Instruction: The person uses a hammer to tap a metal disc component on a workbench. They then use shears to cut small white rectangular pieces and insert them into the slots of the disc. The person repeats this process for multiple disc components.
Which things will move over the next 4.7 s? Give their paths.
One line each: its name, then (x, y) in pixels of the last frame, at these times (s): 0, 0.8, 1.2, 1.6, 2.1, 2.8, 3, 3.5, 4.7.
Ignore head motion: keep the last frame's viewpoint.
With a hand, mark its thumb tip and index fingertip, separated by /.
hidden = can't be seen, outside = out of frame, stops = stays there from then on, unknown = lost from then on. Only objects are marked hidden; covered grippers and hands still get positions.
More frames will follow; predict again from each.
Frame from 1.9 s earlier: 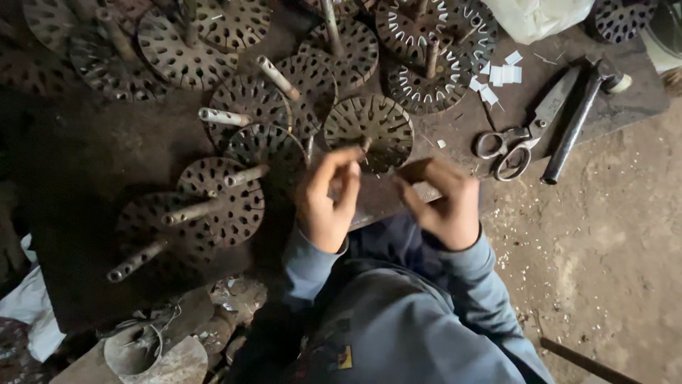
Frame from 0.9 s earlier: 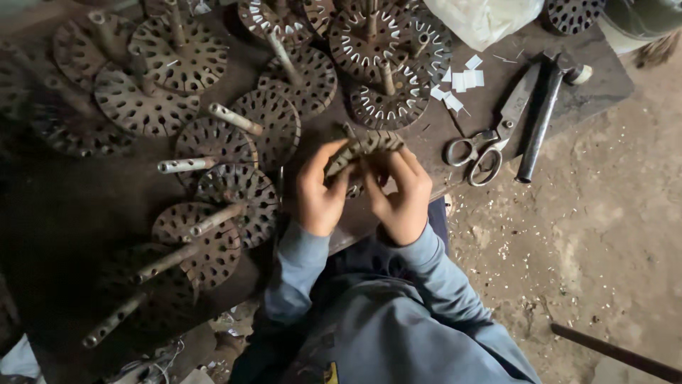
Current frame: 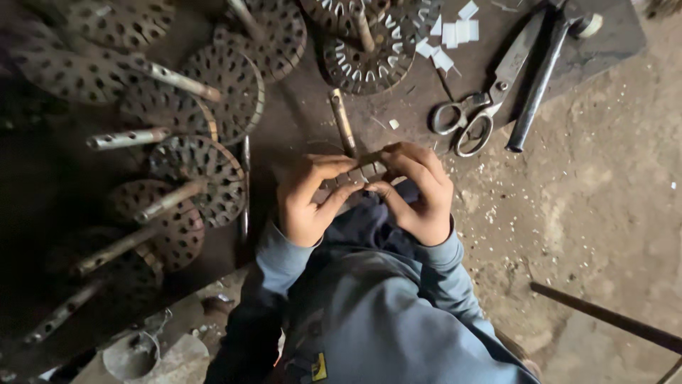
slotted metal disc with shaft: (357, 175) (370, 191) (374, 186) (351, 147) (305, 122) stops
large metal shears: (493, 94) (493, 94) (493, 94) (493, 94) (497, 121) (452, 186) (439, 188) (428, 176) (493, 160)
small white rectangular piece: hidden hidden hidden (349, 140) (318, 129) (270, 113) stops
left hand: (356, 181)/(346, 166) (349, 202)/(360, 180) (356, 185)/(359, 161) (343, 144)/(327, 121) (434, 131)/(452, 119) (461, 177)/(468, 137) (453, 170)/(468, 156) (435, 140)/(446, 125) (452, 137)/(452, 124)
right hand: (373, 185)/(392, 157) (395, 200)/(408, 186) (390, 183)/(407, 160) (442, 134)/(461, 112) (468, 171)/(495, 162) (445, 215)/(436, 223) (435, 219)/(428, 224) (405, 214)/(425, 202) (477, 184)/(464, 188)

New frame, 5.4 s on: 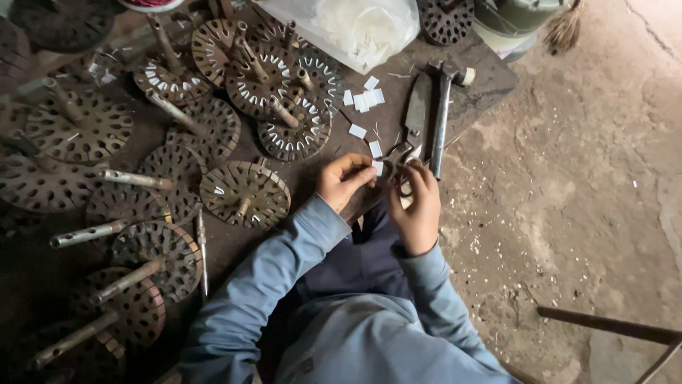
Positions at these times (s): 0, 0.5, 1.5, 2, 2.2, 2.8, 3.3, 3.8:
slotted metal disc with shaft: (245, 194) (245, 194) (245, 194) (245, 194) (245, 194) (251, 184) (260, 184) (276, 193)
large metal shears: (411, 139) (400, 128) stops
small white rectangular piece: (377, 167) (373, 200) (285, 229) (293, 230) (287, 236) (228, 208) hidden hidden
left hand: (372, 173)/(373, 166) (368, 205)/(364, 203) (269, 236)/(259, 222) (294, 233)/(290, 237) (290, 237)/(278, 247) (191, 180)/(190, 170) (224, 176)/(222, 167) (241, 210)/(240, 199)
right hand: (393, 182)/(402, 168) (380, 203)/(380, 199) (299, 230)/(299, 222) (298, 231)/(296, 228) (292, 241)/(290, 232) (235, 213)/(242, 206) (242, 192)/(251, 188) (264, 217)/(262, 208)

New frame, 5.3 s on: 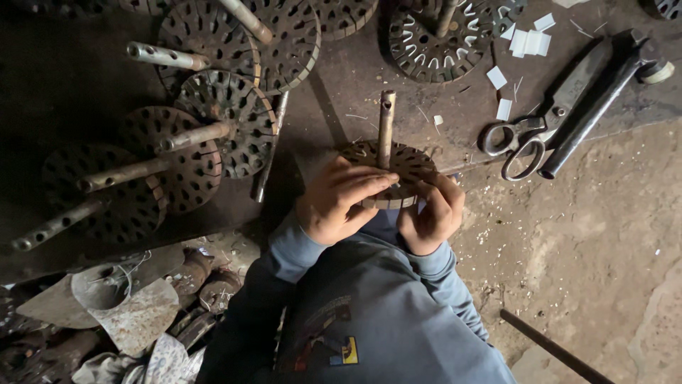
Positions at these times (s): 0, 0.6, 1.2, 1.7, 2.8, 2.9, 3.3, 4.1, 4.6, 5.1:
slotted metal disc with shaft: (386, 176) (393, 172) (378, 161) (369, 155) (352, 157) stops
large metal shears: (551, 117) (551, 117) (551, 117) (551, 117) (509, 166) (504, 178) (451, 209) (427, 196) (423, 194) (422, 206)
thin metal rod: (272, 147) (272, 147) (317, 152) (321, 187) (300, 185) stops
small white rectangular piece: hidden hidden hidden (358, 143) (328, 150) stops
small white rectangular piece: hidden hidden hidden (375, 141) (344, 145) stops
small white rectangular piece: (504, 109) (504, 109) (504, 109) (504, 109) (504, 109) (504, 109) (472, 170) (463, 163) (457, 159) (450, 150)
left hand: (375, 203)/(391, 176) (294, 185)/(286, 179) (299, 194)/(292, 179) (326, 199)/(310, 172) (434, 216)/(451, 193) (463, 174)/(504, 148) (470, 176)/(480, 170) (447, 165)/(453, 159) (462, 174)/(464, 155) (454, 164)/(459, 156)
right hand: (413, 196)/(427, 182) (417, 187)/(441, 166) (411, 145)/(415, 132) (401, 140)/(421, 101) (509, 207)/(518, 202) (505, 214)/(492, 219) (435, 244)/(423, 239) (413, 222)/(422, 219) (396, 214)/(405, 215) (394, 224)/(404, 226)

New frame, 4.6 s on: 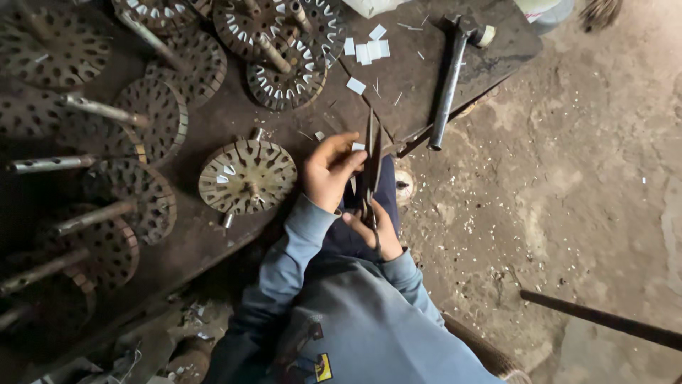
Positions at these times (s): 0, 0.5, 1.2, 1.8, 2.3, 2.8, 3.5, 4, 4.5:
large metal shears: (369, 190) (373, 201) (363, 210) (366, 210) (365, 213) (366, 209) (401, 143) (396, 111) (413, 89)
small white rectangular piece: (358, 147) (353, 143) (350, 136) (357, 141) (362, 148) (359, 142) (349, 143) (377, 156) (364, 173)
left hand: (360, 156)/(355, 141) (355, 151)/(357, 144) (351, 145)/(346, 127) (351, 142)/(348, 135) (360, 148)/(358, 139) (359, 148)/(356, 138) (344, 144)/(342, 136) (366, 159)/(366, 148) (360, 186)/(360, 174)
right hand: (347, 216)/(356, 213) (349, 225)/(360, 224) (342, 245)/(353, 234) (351, 240)/(360, 241) (344, 244)/(353, 236) (347, 243)/(360, 243) (381, 185)/(384, 178) (388, 171)/(399, 149) (376, 180)/(375, 172)

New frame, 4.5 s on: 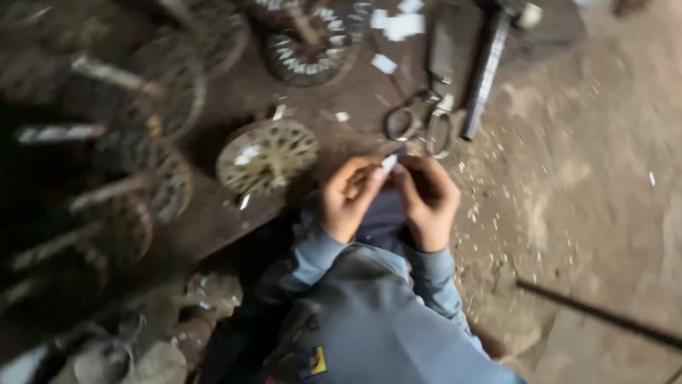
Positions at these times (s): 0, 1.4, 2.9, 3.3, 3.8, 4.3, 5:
slotted metal disc with shaft: (267, 157) (267, 157) (238, 128) (236, 126) (239, 150) stops
large metal shears: (435, 91) (435, 91) (435, 91) (435, 91) (431, 82) (416, 106) (380, 176)
small white rectangular piece: (389, 163) (267, 187) (237, 116) (237, 124) (236, 134) stops
small white rectangular piece: (384, 64) (384, 64) (384, 64) (384, 64) (384, 64) (365, 71) (381, 107)
left hand: (381, 175)/(381, 163) (266, 191)/(253, 195) (228, 120)/(212, 101) (224, 120)/(208, 102) (189, 127)/(161, 113) (376, 76)/(366, 53) (393, 112)/(396, 102)
right hand: (399, 171)/(399, 163) (283, 189)/(281, 185) (248, 118)/(254, 87) (243, 120)/(251, 91) (351, 105)/(363, 82) (391, 140)/(410, 128) (393, 198)/(374, 204)

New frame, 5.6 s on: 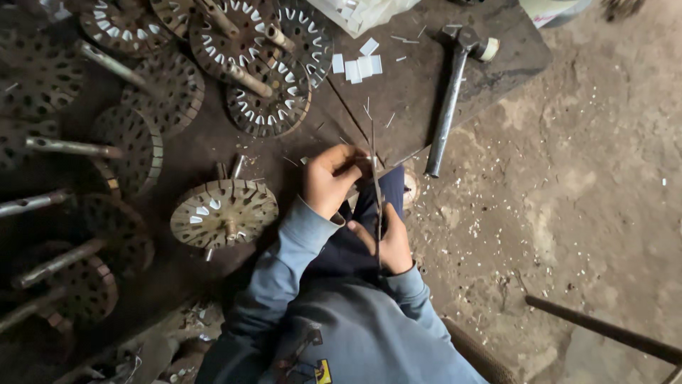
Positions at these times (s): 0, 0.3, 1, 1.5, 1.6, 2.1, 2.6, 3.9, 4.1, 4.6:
large metal shears: (377, 197) (378, 195) (368, 195) (368, 201) (370, 204) (361, 217) (371, 213) (368, 216) (366, 217) (371, 213)
small white rectangular piece: (364, 159) (356, 153) (339, 141) (325, 133) (323, 129) (344, 141) (368, 137) stops
left hand: (360, 167)/(365, 153) (363, 164)/(367, 154) (359, 149)/(358, 141) (355, 143)/(346, 129) (354, 142)/(346, 128) (349, 142)/(350, 136) (364, 149)/(366, 132) (366, 142)/(366, 133) (363, 142)/(366, 132) (368, 148)/(372, 137)
right hand: (352, 224)/(374, 215) (369, 223)/(374, 220) (357, 225)/(361, 220) (348, 232)/(357, 234) (346, 235)/(355, 233) (337, 248)/(347, 229) (344, 245)/(361, 243) (348, 243)/(355, 242) (346, 245)/(353, 242) (351, 244)/(363, 251)

